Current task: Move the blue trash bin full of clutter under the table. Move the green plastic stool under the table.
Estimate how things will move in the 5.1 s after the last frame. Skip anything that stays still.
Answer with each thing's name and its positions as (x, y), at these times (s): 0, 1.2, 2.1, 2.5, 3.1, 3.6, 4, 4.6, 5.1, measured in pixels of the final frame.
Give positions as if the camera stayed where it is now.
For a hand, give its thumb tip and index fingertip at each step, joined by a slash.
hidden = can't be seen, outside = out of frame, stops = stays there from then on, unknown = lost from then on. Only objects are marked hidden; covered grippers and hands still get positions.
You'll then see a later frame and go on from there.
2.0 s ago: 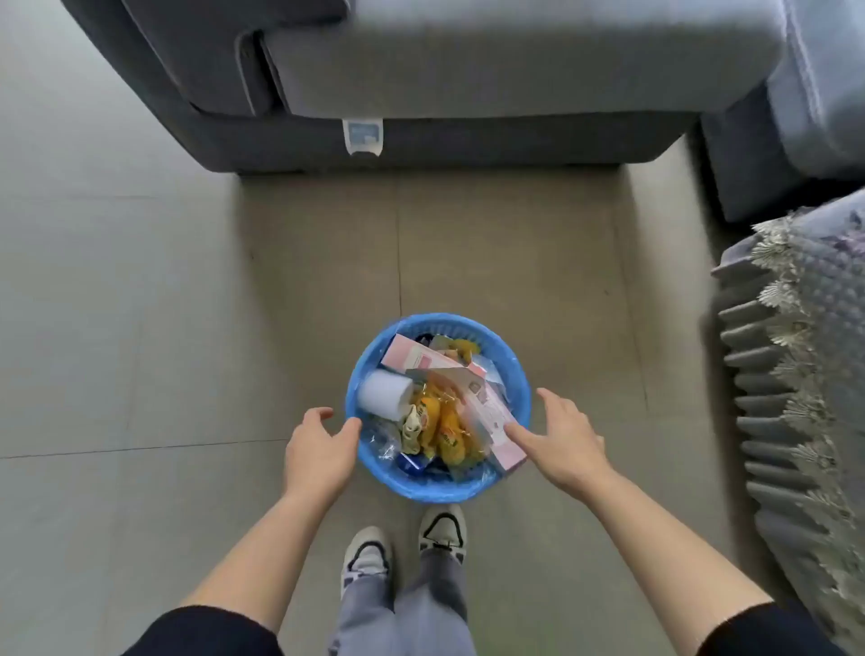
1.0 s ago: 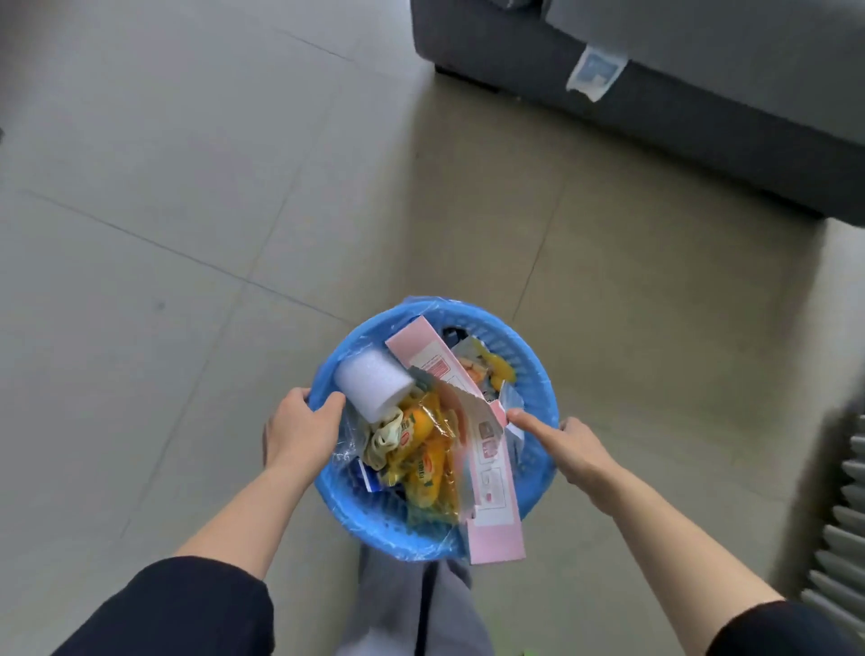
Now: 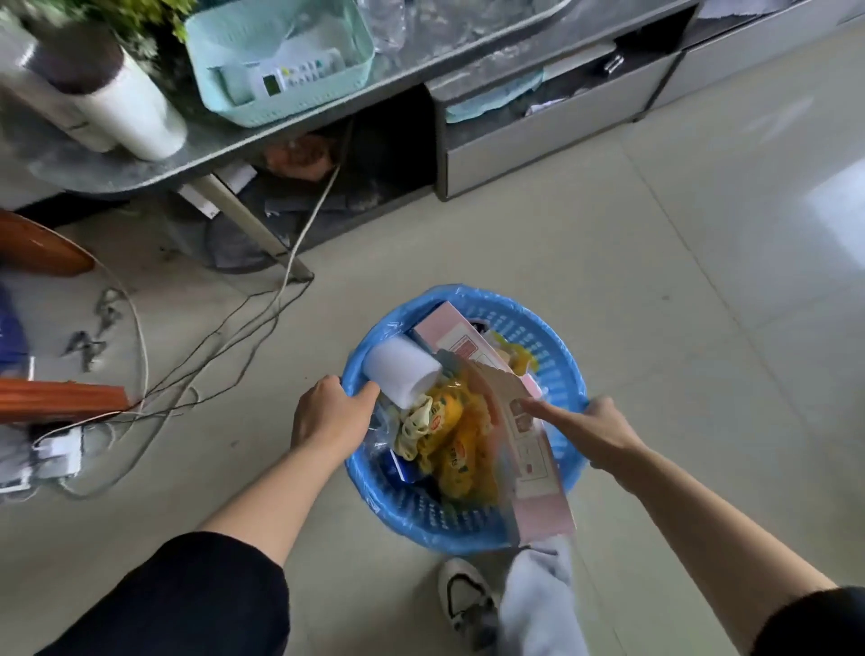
blue trash bin full of clutter: (464, 418) (131, 328) (133, 307) stops
green plastic stool: outside outside outside outside outside outside outside outside (538, 574)
left hand: (366, 383)/(351, 406) (31, 278)/(2, 284) (65, 278)/(54, 259) (140, 459)/(156, 422) outside outside outside outside outside
right hand: (521, 397)/(554, 424) (116, 288)/(141, 303) (109, 310)/(152, 284) (171, 541)/(238, 501) outside outside outside outside outside

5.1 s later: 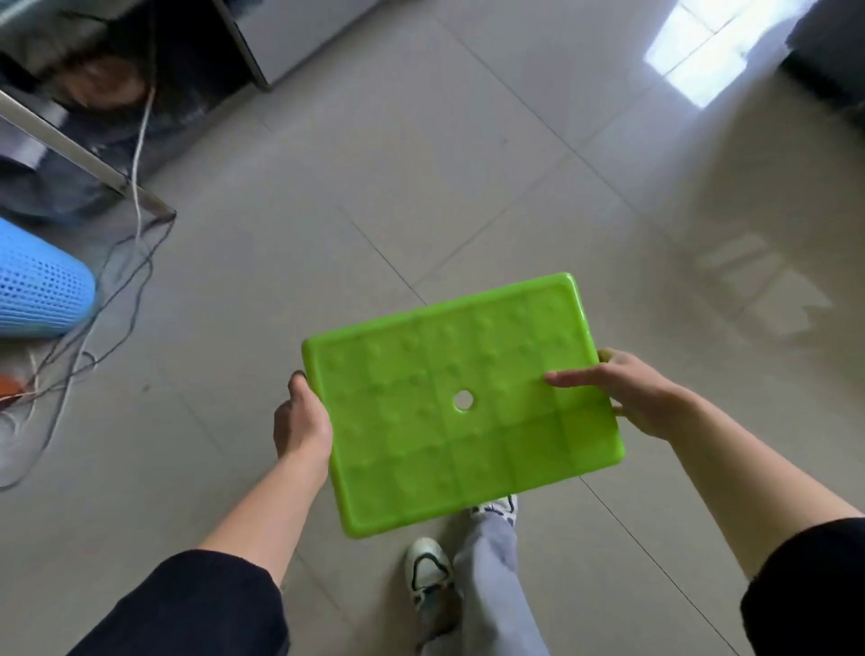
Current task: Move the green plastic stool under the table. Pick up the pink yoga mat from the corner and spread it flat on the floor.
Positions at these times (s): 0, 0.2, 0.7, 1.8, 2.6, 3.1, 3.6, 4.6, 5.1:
green plastic stool: (462, 402) (383, 291) (243, 151) (178, 120) hidden hidden hidden hidden hidden
left hand: (290, 375)/(320, 401) (212, 288)/(248, 315) (101, 181)/(139, 208) (138, 132)/(122, 139) outside outside outside outside outside
right hand: (550, 385)/(547, 374) (465, 258)/(472, 252) (300, 116)/(313, 114) (227, 98)/(253, 78) outside outside outside outside outside

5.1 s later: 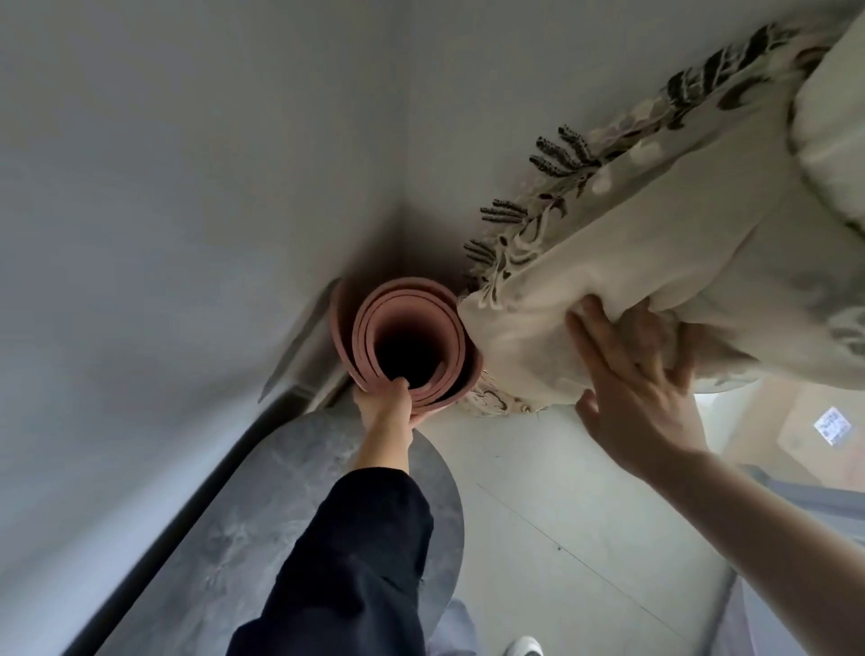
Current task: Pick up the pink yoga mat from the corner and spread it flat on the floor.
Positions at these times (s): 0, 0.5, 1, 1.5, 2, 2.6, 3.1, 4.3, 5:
pink yoga mat: (408, 348) (476, 409) (558, 592) outside outside hidden outside outside outside
left hand: (407, 384)/(378, 378) (482, 481)/(466, 454) outside outside unknown
right hand: (590, 384)/(578, 310) (603, 413)/(590, 378) outside outside outside unknown

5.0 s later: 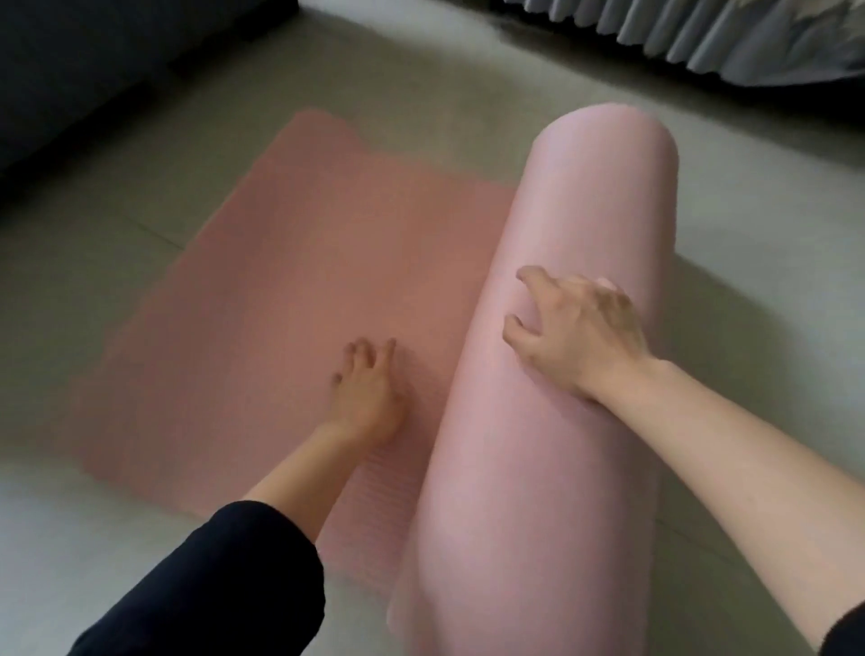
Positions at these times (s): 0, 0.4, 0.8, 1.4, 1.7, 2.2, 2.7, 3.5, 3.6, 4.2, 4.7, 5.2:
pink yoga mat: (439, 365) (555, 417) (574, 427) (700, 515) (760, 548) outside outside outside outside outside outside outside
left hand: (402, 389)/(386, 337) (517, 410)/(519, 366) (540, 444)/(560, 410) (678, 529)/(692, 488) (724, 555)/(761, 506) outside outside outside outside outside outside outside
right hand: (509, 310)/(524, 280) (814, 391)/(845, 374) (728, 460)/(854, 391) outside outside outside outside outside outside outside outside outside

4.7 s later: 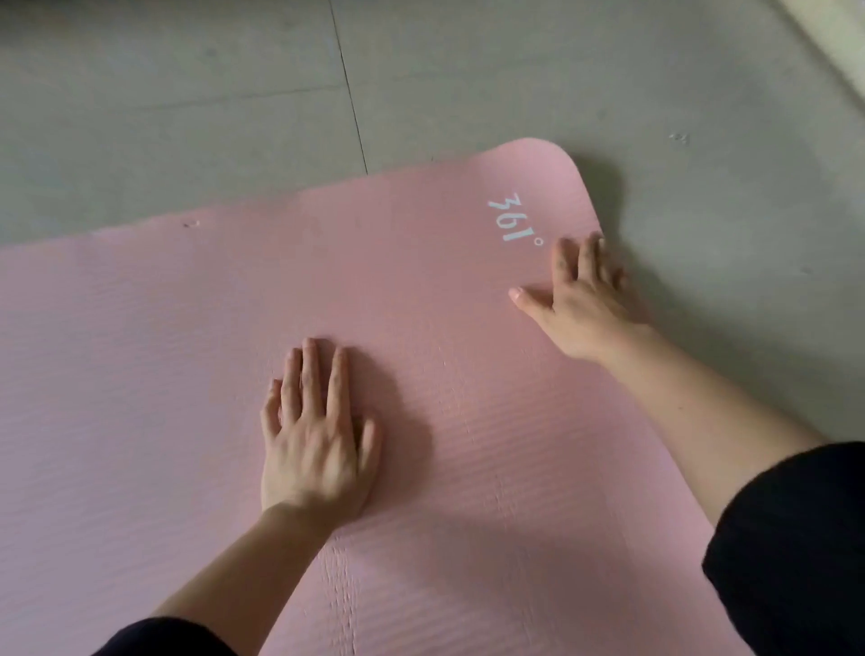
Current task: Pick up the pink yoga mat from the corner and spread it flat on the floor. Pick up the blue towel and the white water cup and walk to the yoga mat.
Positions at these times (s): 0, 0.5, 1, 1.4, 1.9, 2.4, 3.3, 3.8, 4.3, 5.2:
pink yoga mat: (338, 426) (319, 429) (335, 470) (178, 583) (178, 583) outside outside outside stops
left hand: (367, 415)/(335, 352) (368, 411)/(338, 350) (365, 413)/(340, 344) (236, 547)/(230, 450) outside outside outside unknown
right hand: (516, 288)/(567, 239) (492, 267)/(522, 222) (614, 546)/(654, 471) (490, 570)/(517, 496) outside outside outside unknown

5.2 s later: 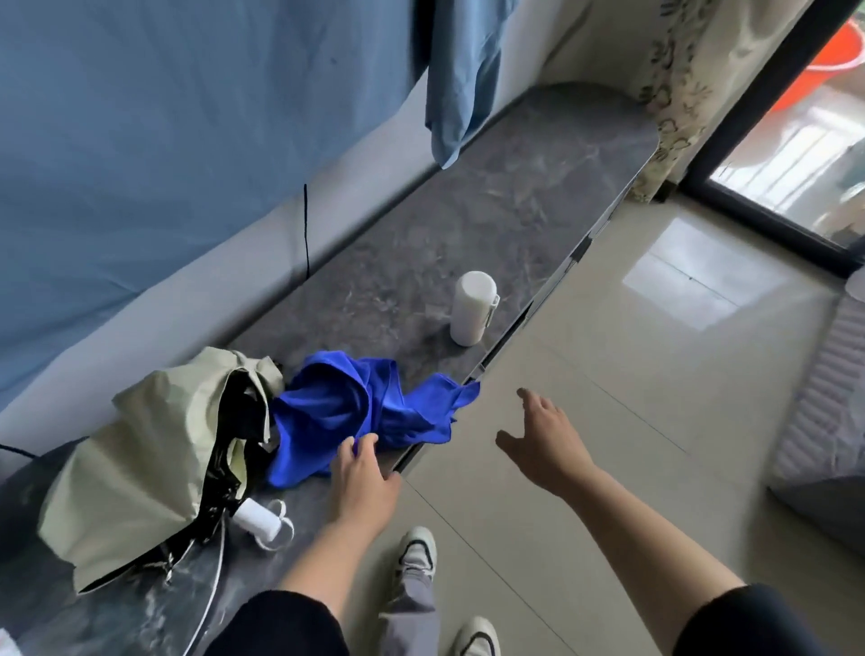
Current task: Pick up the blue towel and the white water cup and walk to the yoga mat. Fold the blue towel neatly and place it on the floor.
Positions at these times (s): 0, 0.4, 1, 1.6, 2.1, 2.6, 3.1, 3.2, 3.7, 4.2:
blue towel: (354, 410) (354, 412) (371, 400) (650, 551) (753, 653) outside outside outside outside outside
white water cup: (473, 307) (473, 307) (486, 327) (750, 560) outside outside outside stops
left hand: (389, 473)/(373, 438) (407, 422)/(386, 371) (387, 387)/(390, 384) (637, 541)/(636, 539) (740, 647)/(743, 651) (730, 630)/(740, 636) outside outside outside outside
right hand: (499, 431)/(520, 388) (468, 309)/(489, 261) (482, 332)/(504, 305) (764, 585)/(801, 561) outside outside outside outside outside outside

